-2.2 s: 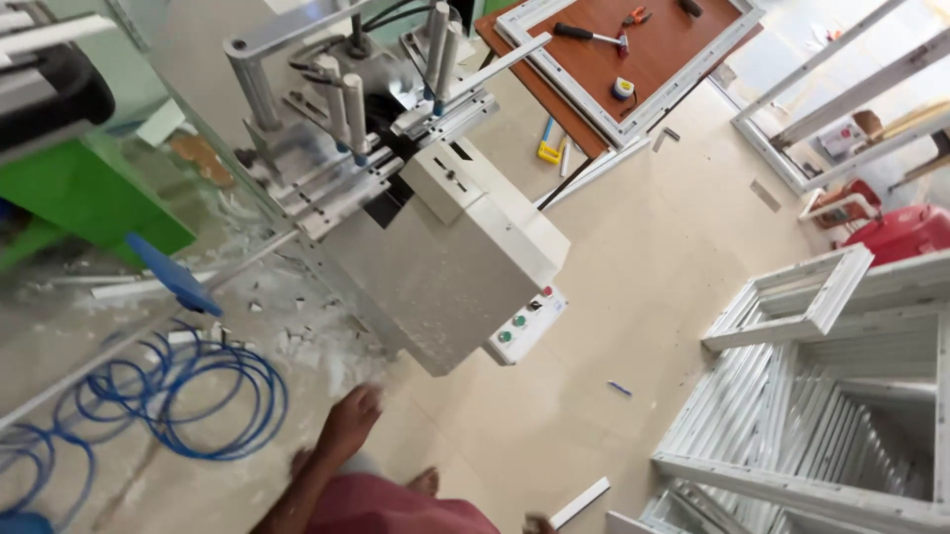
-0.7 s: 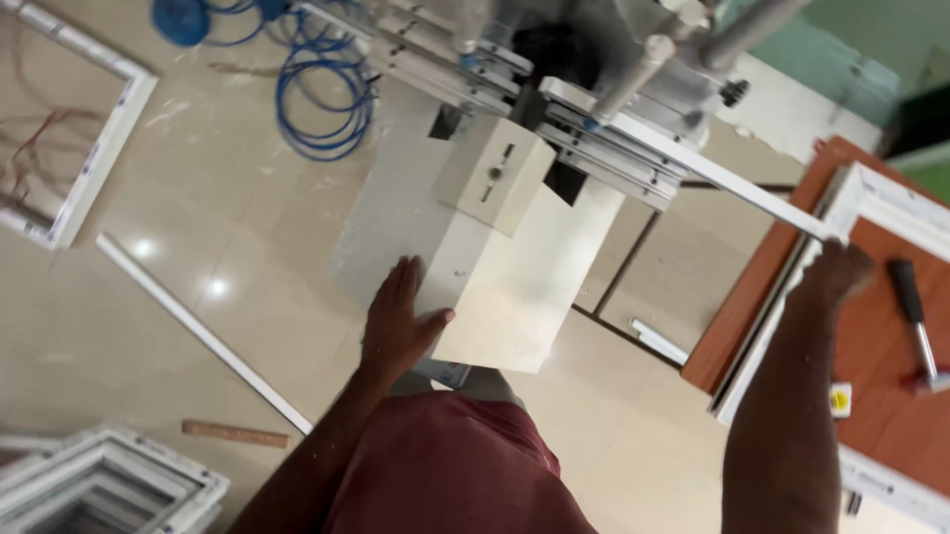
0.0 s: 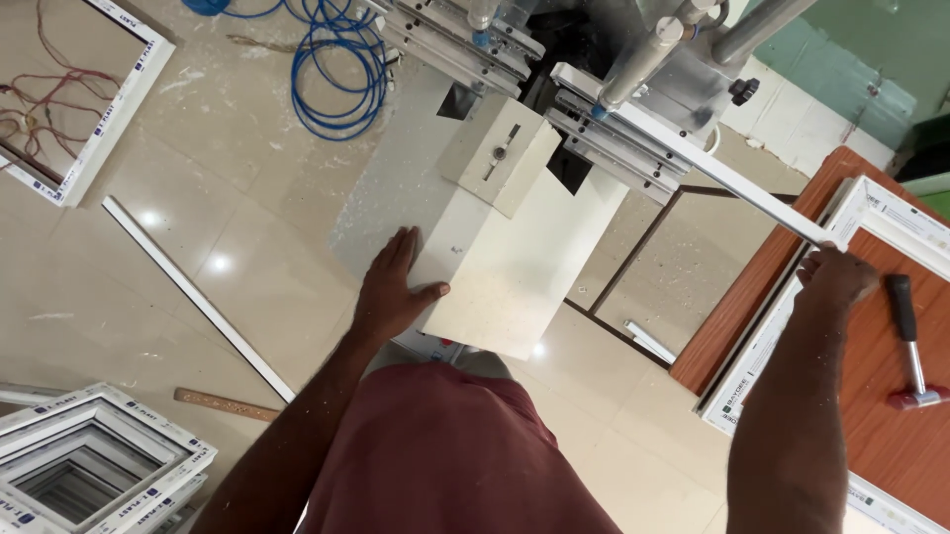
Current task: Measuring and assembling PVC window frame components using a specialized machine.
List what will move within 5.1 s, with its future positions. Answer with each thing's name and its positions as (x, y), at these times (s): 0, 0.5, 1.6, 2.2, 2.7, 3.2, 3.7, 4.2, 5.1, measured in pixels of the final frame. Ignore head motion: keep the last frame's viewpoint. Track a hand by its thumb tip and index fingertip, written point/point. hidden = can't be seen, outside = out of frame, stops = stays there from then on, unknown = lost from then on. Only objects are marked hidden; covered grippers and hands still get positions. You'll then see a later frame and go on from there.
white PVC glazing bead strip: (698, 157) (623, 115) (516, 44) outside outside outside outside outside outside
left hand: (445, 289)/(408, 227) (447, 291)/(409, 228) (411, 193)/(395, 152) outside outside outside outside stops
right hand: (834, 245)/(842, 250) (747, 194)/(743, 197) (642, 139)/(651, 138) (617, 136)/(635, 113) (531, 63)/(545, 52) (560, 65)/(572, 56) (561, 65)/(572, 51) (560, 62)/(569, 53) (561, 72)/(570, 59)

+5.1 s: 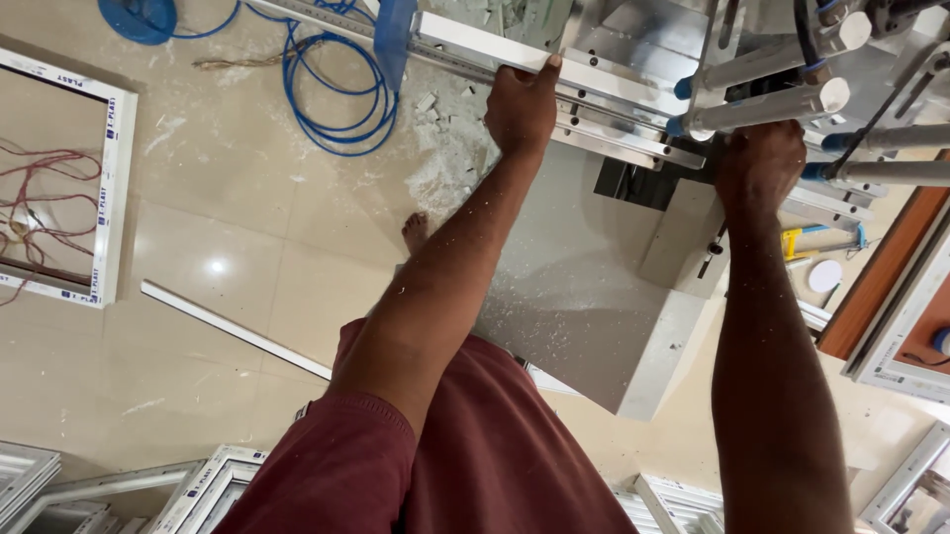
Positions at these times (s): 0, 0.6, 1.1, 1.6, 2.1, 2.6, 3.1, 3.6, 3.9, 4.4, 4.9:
white PVC glazing bead strip: (591, 79) (589, 77) (592, 77) (589, 76) (601, 85) (684, 155) (641, 230) (723, 314) (694, 278) (713, 260) (690, 296)
left hand: (557, 59)/(533, 73) (557, 60)/(533, 72) (559, 59)/(536, 70) (574, 56)/(547, 66) (582, 65)/(547, 75) (591, 77)/(550, 84) (595, 87)/(575, 96) (596, 102)/(566, 103) (595, 98)/(576, 94) (592, 81)/(566, 77) (366, 249)/(354, 254)
right hand: (741, 139)/(751, 124) (741, 138)/(749, 126) (741, 138)/(749, 125) (735, 137)/(742, 122) (735, 141)/(731, 113) (699, 410)/(717, 406) (583, 396)/(598, 402) (608, 400)/(616, 395) (562, 408)/(583, 406) (541, 420)/(572, 393) (547, 421)/(562, 389)

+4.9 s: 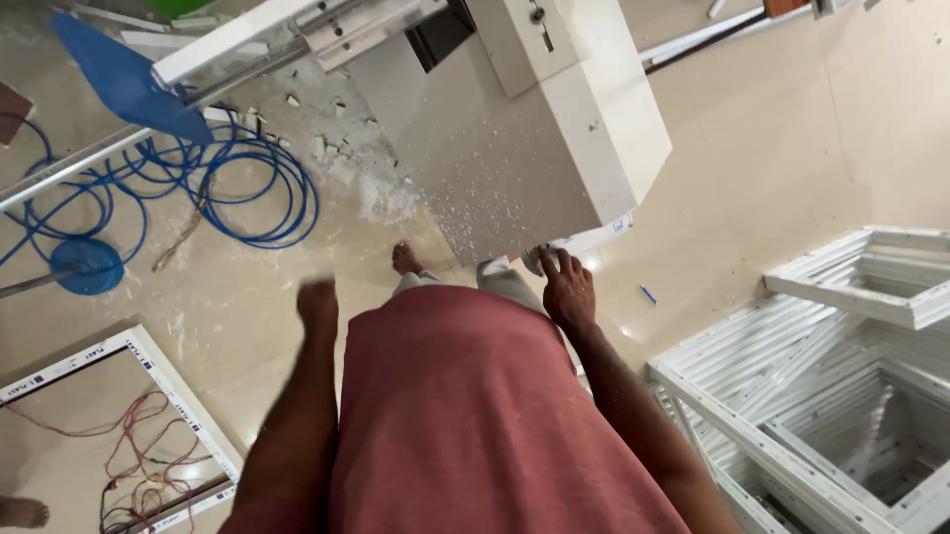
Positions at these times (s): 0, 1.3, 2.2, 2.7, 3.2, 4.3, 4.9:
left hand: (326, 278)/(324, 289) (379, 346)/(379, 343) (395, 363)/(392, 362) (392, 364)/(391, 362) (386, 367)/(386, 366) (382, 358)/(381, 357) (384, 359)/(382, 356)
right hand: (555, 283)/(543, 246) (565, 263)/(557, 227) (569, 261)/(562, 225) stops

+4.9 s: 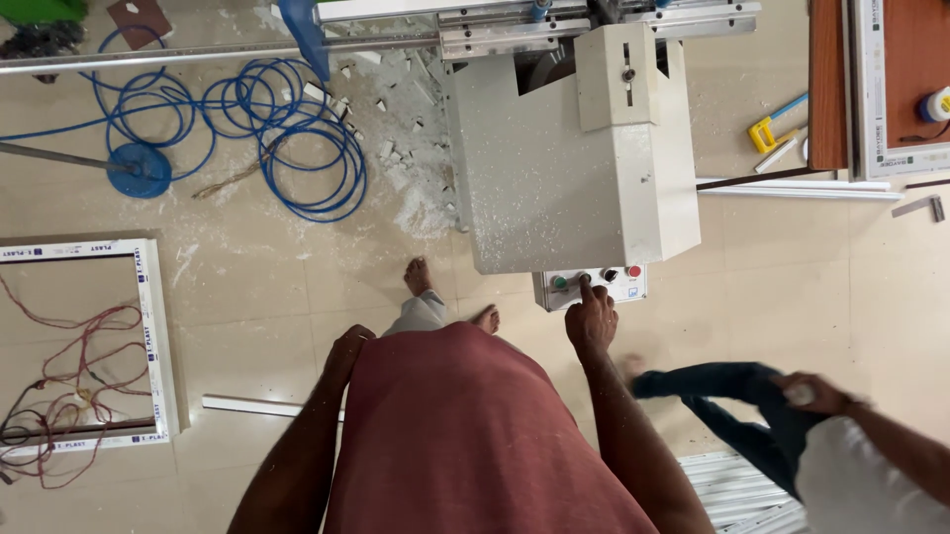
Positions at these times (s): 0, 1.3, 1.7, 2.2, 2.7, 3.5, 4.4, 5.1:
white PVC glazing bead strip: (445, 3) (445, 3) (445, 3) (445, 3) (445, 3) (445, 3) (445, 3) (443, 37)
left hand: (375, 340)/(373, 339) (373, 344)/(373, 345) (370, 342)/(373, 344) (373, 345)/(374, 346) (375, 339)/(377, 339) (375, 339)/(373, 339) (380, 271)/(374, 265) (419, 22)/(398, 7)
right hand: (583, 306)/(586, 276) (600, 283)/(612, 283) (595, 279)/(607, 283) (590, 277)/(603, 282) (589, 270)/(602, 275) (588, 268)/(601, 273) (599, 282)/(592, 275) (581, 342)/(594, 335)

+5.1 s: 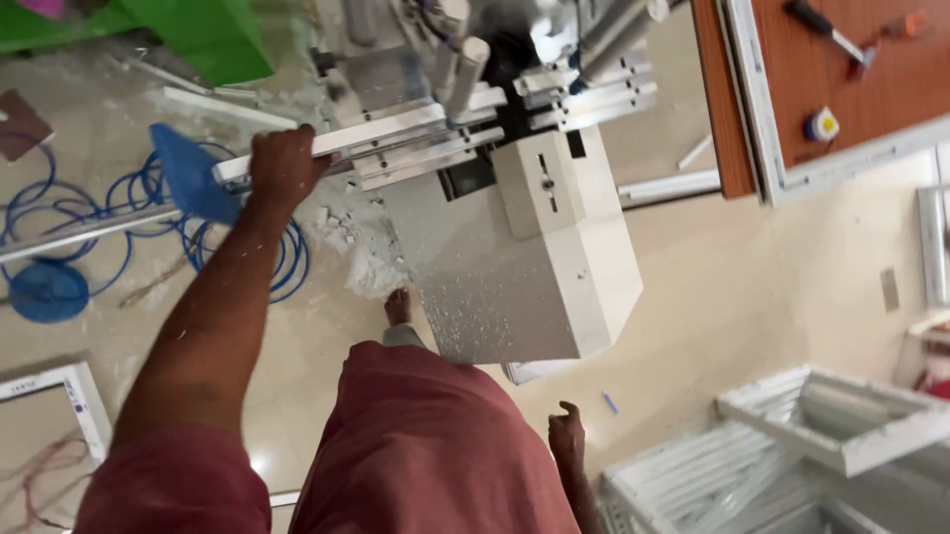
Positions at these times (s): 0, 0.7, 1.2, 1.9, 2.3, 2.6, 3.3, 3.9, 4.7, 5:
white PVC glazing bead strip: (361, 135) (415, 235) (604, 432) (817, 475) outside outside (762, 109) (778, 113) (805, 142) (817, 152)
left hand: (335, 158)/(310, 147) (358, 276)/(346, 261) (525, 435)/(508, 423) (737, 503)/(709, 488) (817, 355)/(801, 354) (785, 263)/(768, 270) (765, 214)/(747, 208) (788, 174)/(779, 162) (789, 169)/(785, 161) (796, 174)/(795, 167)
right hand: (552, 415)/(562, 402) (617, 341)/(633, 323) (752, 453)/(765, 451) (803, 487)/(784, 466) (937, 398)/(920, 385) outside (760, 143)/(768, 120) (764, 138)/(776, 119) (799, 250)/(809, 254) (794, 238)/(795, 237)

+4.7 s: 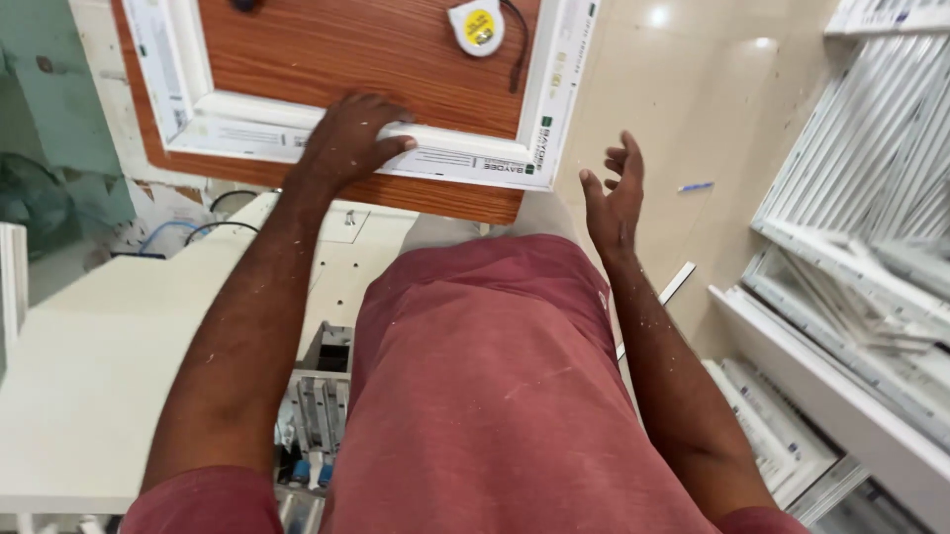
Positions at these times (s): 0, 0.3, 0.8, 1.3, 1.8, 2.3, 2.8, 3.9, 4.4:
white PVC glazing bead strip: (361, 126) (383, 130) (387, 133) (375, 140) (402, 145) (397, 136) (401, 112) outside outside
left hand: (412, 145)/(406, 118) (420, 154)/(417, 123) (414, 154)/(417, 125) (417, 162)/(411, 128) (441, 163)/(438, 137) (453, 168)/(450, 139) (482, 171)/(481, 143) (418, 307)/(382, 297) (357, 508)/(330, 497)
right hand: (582, 175)/(626, 135) (554, 172)/(574, 137) (550, 179)/(566, 146) (552, 175)/(572, 141) (566, 169)/(571, 125) (541, 194)/(535, 165) (528, 202)/(531, 161) (458, 81)/(450, 54) (386, 314)/(366, 301)

